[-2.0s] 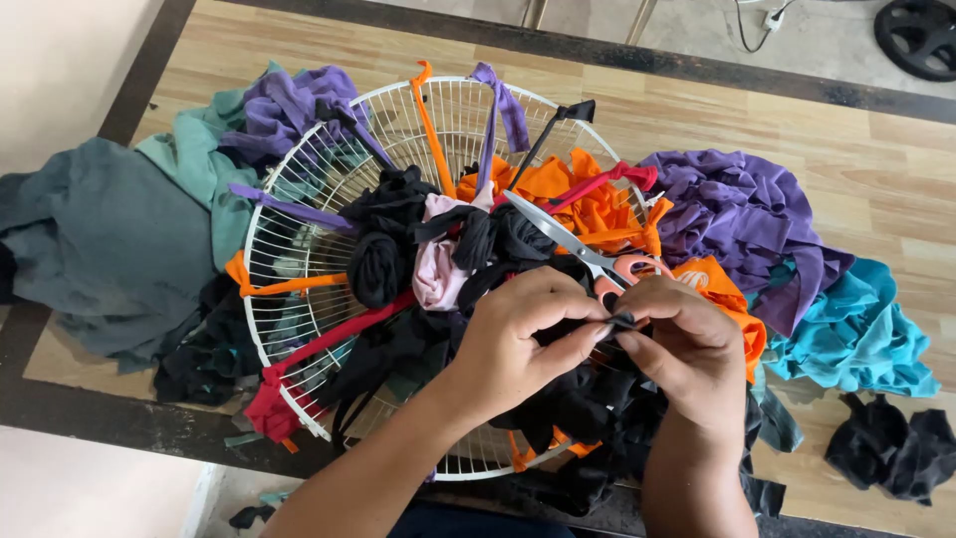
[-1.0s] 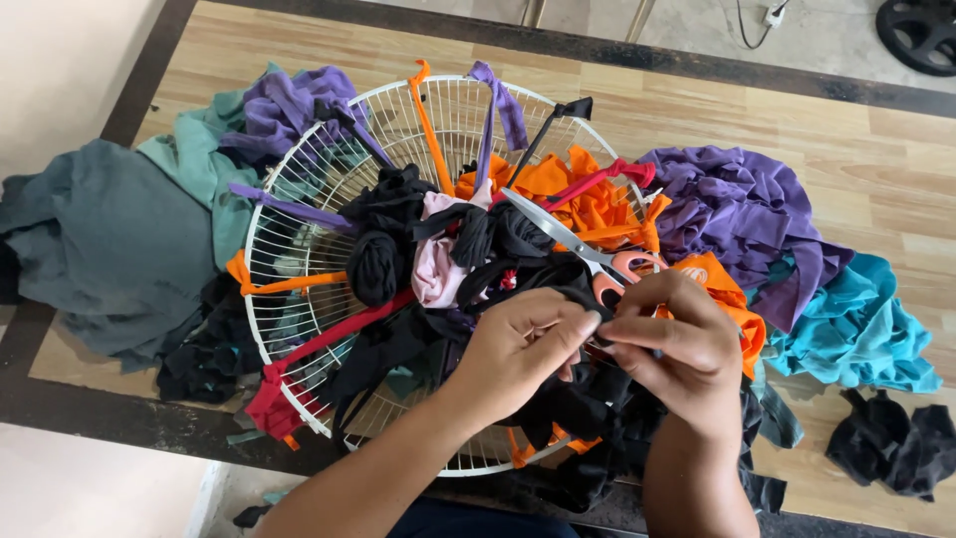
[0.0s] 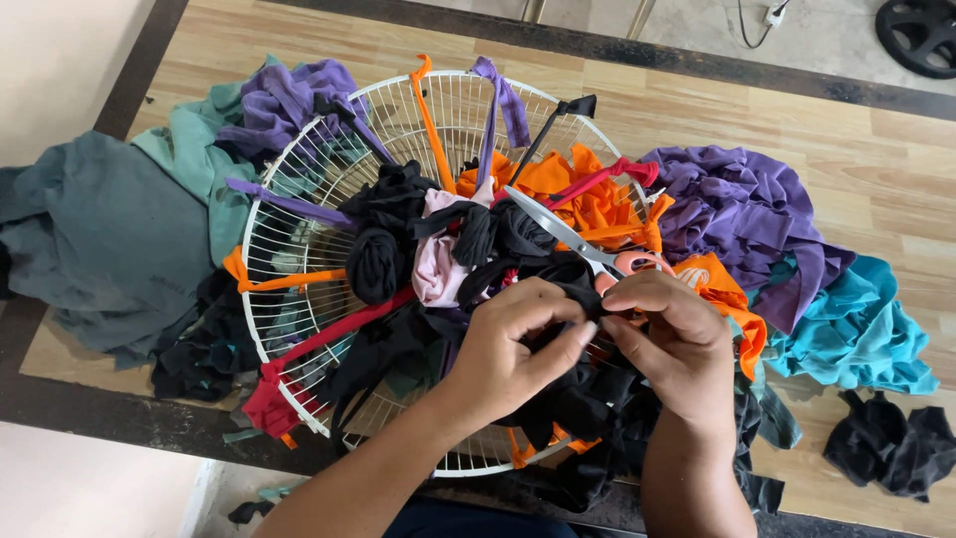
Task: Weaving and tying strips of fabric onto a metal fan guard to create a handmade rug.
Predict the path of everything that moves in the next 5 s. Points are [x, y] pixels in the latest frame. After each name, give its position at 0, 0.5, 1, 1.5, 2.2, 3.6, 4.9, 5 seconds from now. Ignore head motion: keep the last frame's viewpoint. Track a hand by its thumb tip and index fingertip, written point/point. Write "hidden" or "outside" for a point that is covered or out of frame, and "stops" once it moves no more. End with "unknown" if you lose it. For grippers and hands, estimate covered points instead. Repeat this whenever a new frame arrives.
orange-handled scissors: [592, 254] [592, 255] [602, 298] [556, 293] [565, 305] [566, 310] [567, 254] [567, 254]
black fabric strip: [593, 311] [575, 309] [492, 281] [491, 264] [495, 236] [506, 248] [575, 303] [577, 305]
left hand: [588, 334]/[578, 319] [578, 325]/[568, 324] [496, 239]/[501, 248] [495, 239]/[497, 240] [499, 245]/[486, 237] [507, 256]/[507, 263] [575, 330]/[563, 312] [575, 332]/[561, 313]
right hand: [605, 325]/[612, 307] [627, 291]/[632, 258] [599, 360]/[596, 265] [557, 360]/[558, 279] [572, 367]/[554, 294] [573, 358]/[550, 298] [590, 332]/[597, 307] [590, 336]/[597, 309]

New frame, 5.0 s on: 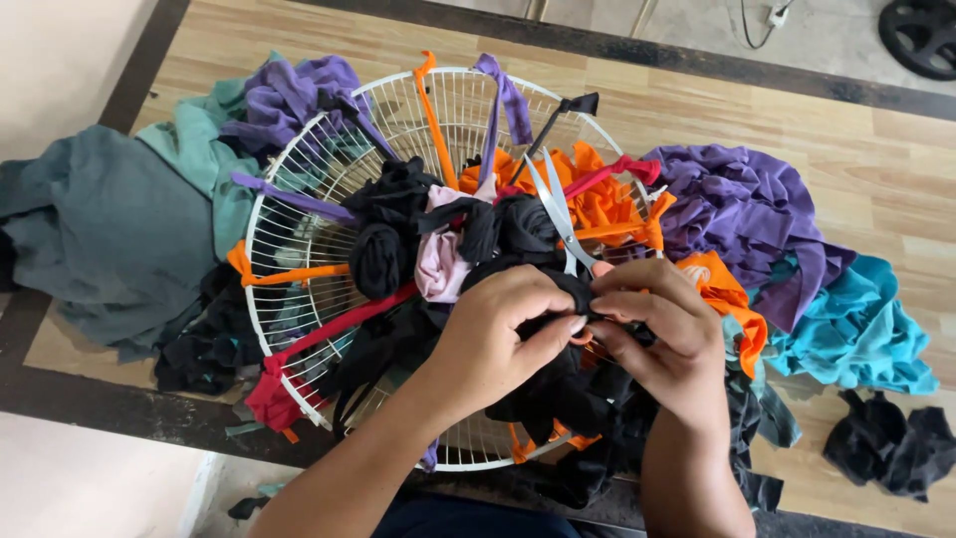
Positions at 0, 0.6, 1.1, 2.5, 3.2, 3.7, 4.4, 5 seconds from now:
black fabric strip: [581, 300] [585, 310] [595, 308] [589, 296] [577, 309] [564, 320] [594, 327] [591, 344]
left hand: [579, 327]/[565, 308] [575, 328]/[577, 335] [561, 321]/[576, 302] [576, 324]/[573, 307] [565, 319]/[560, 303] [550, 323]/[555, 309] [584, 345]/[587, 327] [579, 363]/[577, 347]
right hand: [594, 332]/[602, 304] [594, 338]/[598, 325] [624, 287]/[625, 279] [611, 296]/[614, 280] [586, 319]/[590, 309] [572, 343]/[576, 331] [604, 310]/[596, 309] [601, 326]/[588, 333]

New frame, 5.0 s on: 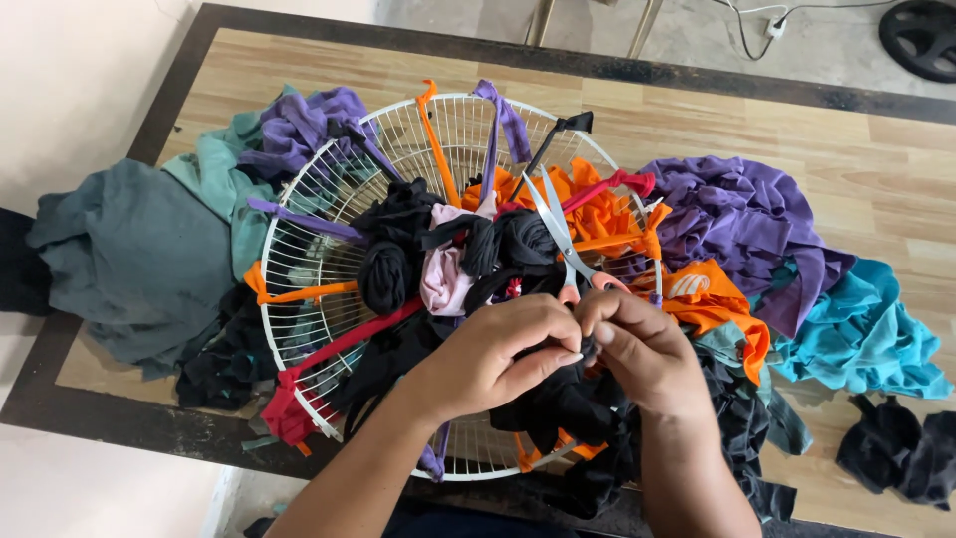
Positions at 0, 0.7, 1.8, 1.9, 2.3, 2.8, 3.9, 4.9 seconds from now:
black fabric strip: [587, 347] [596, 355] [609, 348] [605, 344] [608, 352] [598, 349] [624, 350] [607, 326]
left hand: [573, 364]/[570, 348] [583, 377]/[587, 362] [597, 380]/[592, 365] [593, 369]/[587, 359] [590, 375]/[584, 363] [591, 382]/[591, 332] [607, 373]/[602, 357] [593, 342]/[597, 330]
right hand: [599, 330]/[586, 337] [605, 328]/[598, 334] [629, 327]/[619, 326] [626, 319]/[614, 321] [624, 328]/[618, 325] [626, 338]/[618, 337] [639, 325]/[635, 325] [623, 329]/[617, 318]

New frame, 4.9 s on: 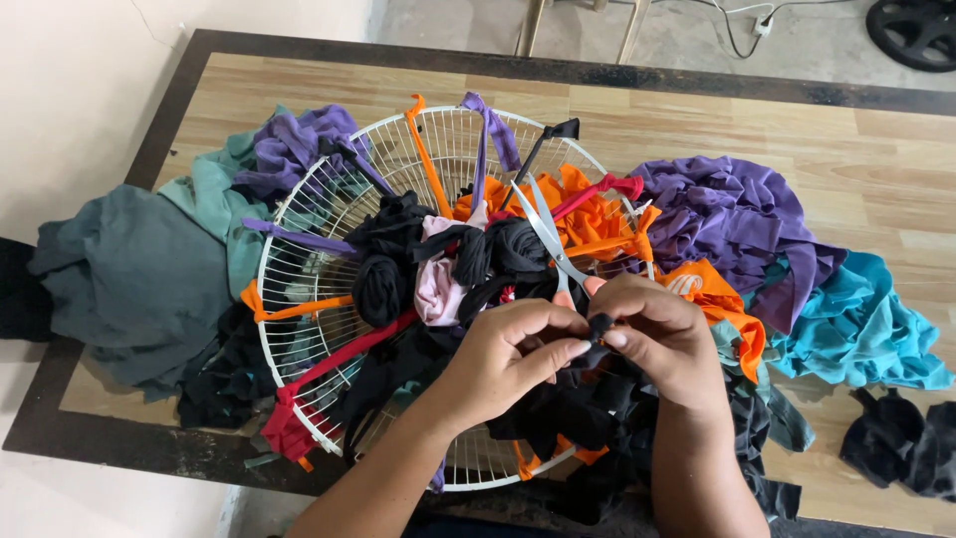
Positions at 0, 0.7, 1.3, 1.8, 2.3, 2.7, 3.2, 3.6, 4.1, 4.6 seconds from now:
black fabric strip: [595, 333] [586, 330] [584, 306] [588, 309] [589, 282] [608, 269] [557, 282] [613, 281] [601, 282] [557, 256]
left hand: [581, 350]/[586, 338] [581, 352]/[571, 335] [588, 335]/[574, 310] [582, 325]/[577, 297] [469, 329]/[472, 333] [435, 297]/[443, 293] [537, 299]/[541, 260] [473, 288]/[479, 288] [532, 310]/[548, 312] [424, 250]/[429, 238]
right hand: [609, 336]/[604, 325] [600, 332]/[602, 329] [597, 316]/[593, 299] [622, 300]/[617, 287] [733, 248]/[720, 247] [809, 245]/[799, 236] [595, 307]/[592, 296] [650, 298]/[643, 286] [678, 316]/[678, 307] [687, 330]/[682, 313]

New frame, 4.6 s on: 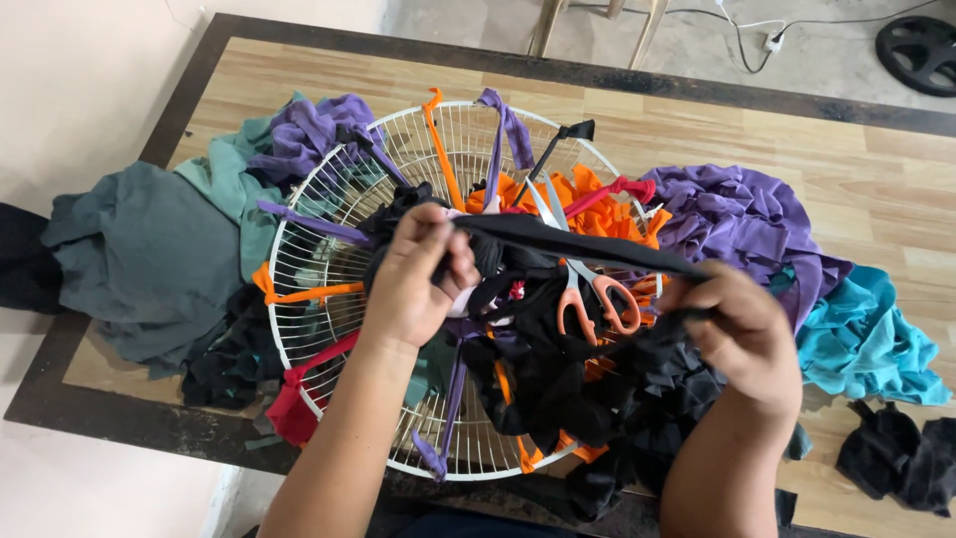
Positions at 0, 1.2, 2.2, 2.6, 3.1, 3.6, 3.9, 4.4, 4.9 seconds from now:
black fabric strip: [575, 247] [612, 299] [604, 301] [589, 309] [584, 317] [578, 333] [585, 346] [584, 356] [575, 346]
left hand: [445, 234]/[450, 223] [586, 324]/[592, 295] [592, 327]/[593, 305] [578, 317]/[579, 292] [572, 323]/[570, 302] [564, 326]/[565, 312] [571, 337]/[580, 327] [566, 355]/[575, 346] [558, 361]/[568, 350]
right hand: [700, 325]/[696, 308] [624, 303]/[620, 294] [615, 311]/[610, 294] [599, 316]/[594, 306] [588, 322]/[592, 311] [590, 331]/[595, 326] [593, 356]/[601, 342] [593, 350]/[591, 335] [591, 346]/[583, 332]

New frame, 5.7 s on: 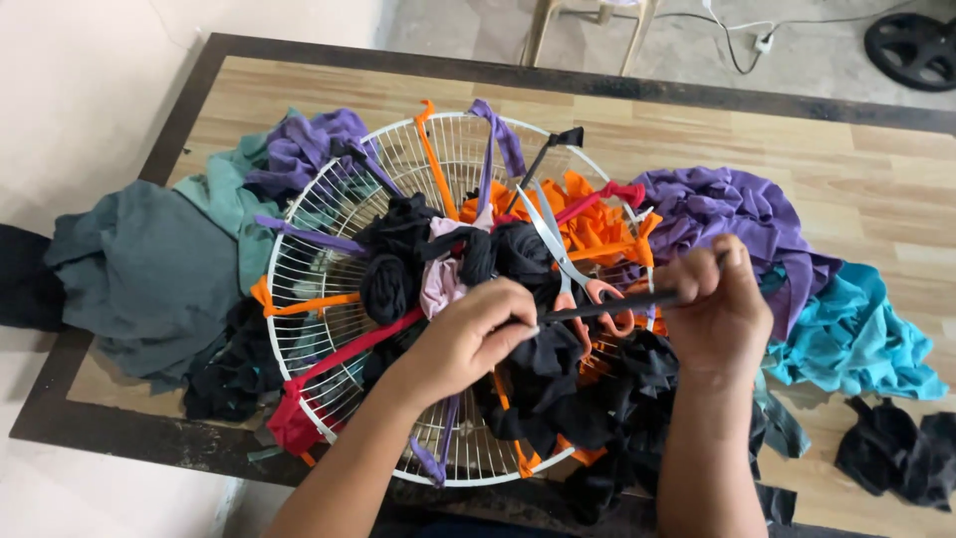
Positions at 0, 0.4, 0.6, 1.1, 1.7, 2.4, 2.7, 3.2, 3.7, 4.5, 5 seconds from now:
black fabric strip: [600, 308] [608, 283] [617, 278] [581, 308] [568, 246] [514, 295] [505, 321] [508, 300] [514, 276] [571, 299] [557, 322]
left hand: [536, 338]/[527, 325] [543, 298]/[537, 283] [532, 278]/[525, 266] [562, 300]/[568, 276] [454, 237]/[472, 233] [465, 251]/[474, 278] [448, 246]/[452, 285] [428, 239]/[445, 267] [414, 243]/[438, 271] [471, 283]/[453, 272] [523, 316]/[525, 294]
right hand: [734, 253]/[714, 252] [695, 286]/[682, 287] [784, 259]/[760, 272] [596, 318]/[600, 319] [728, 262]/[706, 268] [530, 331]/[526, 305] [535, 327]/[534, 300] [544, 344]/[534, 305] [566, 302]/[557, 296] [612, 297]/[604, 286] [592, 340]/[580, 317]

